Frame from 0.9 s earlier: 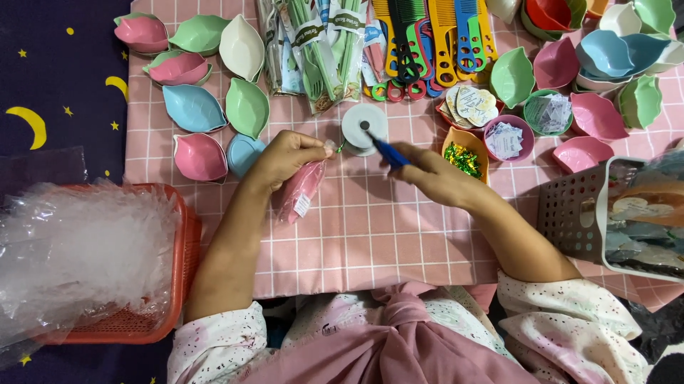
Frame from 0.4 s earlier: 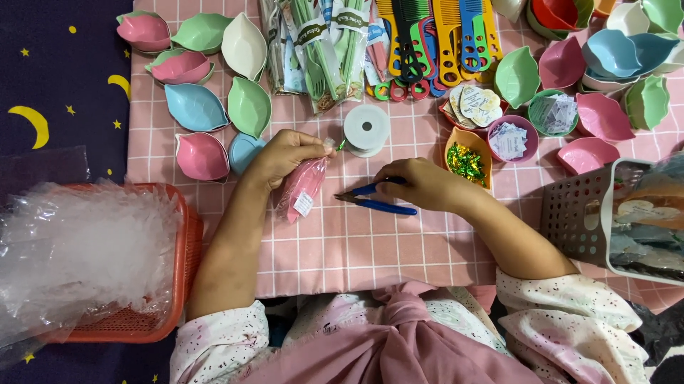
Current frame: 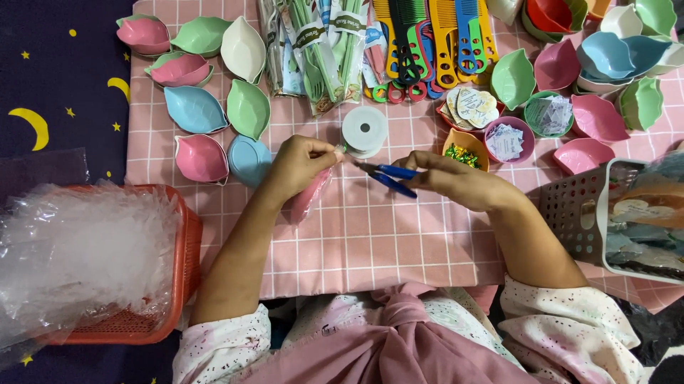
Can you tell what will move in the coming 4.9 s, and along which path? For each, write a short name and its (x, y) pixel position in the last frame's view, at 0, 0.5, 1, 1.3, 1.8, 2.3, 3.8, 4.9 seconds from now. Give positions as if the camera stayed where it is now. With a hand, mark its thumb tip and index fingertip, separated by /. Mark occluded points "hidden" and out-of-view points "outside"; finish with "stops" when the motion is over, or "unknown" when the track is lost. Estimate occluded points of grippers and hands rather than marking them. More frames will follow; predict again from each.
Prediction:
pink leaf dish in clear plastic bag: (311, 192) (317, 195) (314, 193) (322, 194) (321, 191) (320, 191) (330, 192) (320, 188)
blue-handled wire cutters: (385, 175) (367, 139) (359, 139) (389, 128) (393, 170) (392, 164) (381, 165) (372, 162)
white spool of green twist tie: (364, 129) (366, 130) (369, 126) (384, 126) stops
right hand: (412, 182)/(408, 183) (369, 163)/(373, 157) (379, 161)/(380, 145) (397, 155)/(392, 120) (408, 182)/(385, 182) (401, 173)/(393, 181) (377, 175)/(379, 165) (374, 184)/(389, 147)

